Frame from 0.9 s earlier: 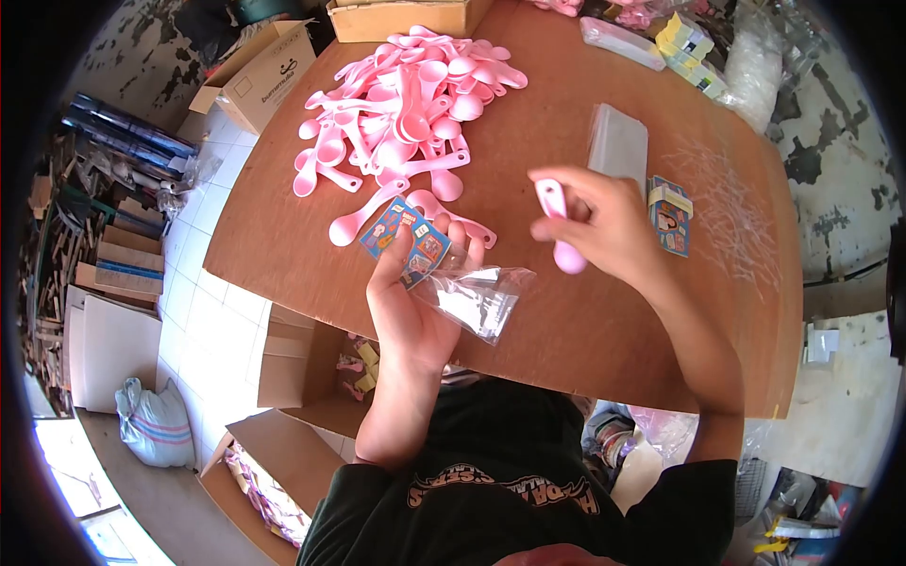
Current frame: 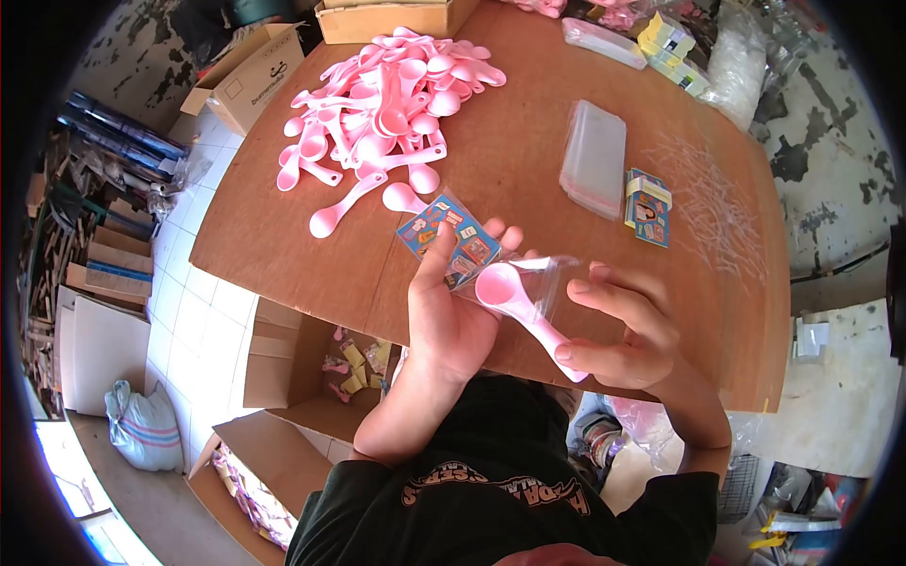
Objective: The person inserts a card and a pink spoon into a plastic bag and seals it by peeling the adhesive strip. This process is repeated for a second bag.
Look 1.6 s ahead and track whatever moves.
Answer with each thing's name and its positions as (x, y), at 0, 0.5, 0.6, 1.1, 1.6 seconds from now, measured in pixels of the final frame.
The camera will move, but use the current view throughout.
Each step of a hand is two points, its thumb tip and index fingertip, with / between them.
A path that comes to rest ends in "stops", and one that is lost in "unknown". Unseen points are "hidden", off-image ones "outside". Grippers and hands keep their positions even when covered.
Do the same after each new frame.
pink plastic spoon: (529, 318) (514, 315) (524, 294) (665, 219) (581, 262)
clear plastic bag with blue card: (486, 266) (482, 272) (481, 268) (632, 213) (603, 269)
left hand: (434, 227)/(472, 218) (428, 223)/(484, 215) (425, 224)/(488, 216) (470, 233)/(489, 205) (595, 273)/(576, 195)
right hand: (558, 348)/(564, 347) (545, 352)/(548, 354) (553, 330)/(560, 322) (698, 235)/(700, 216) (644, 242)/(637, 226)

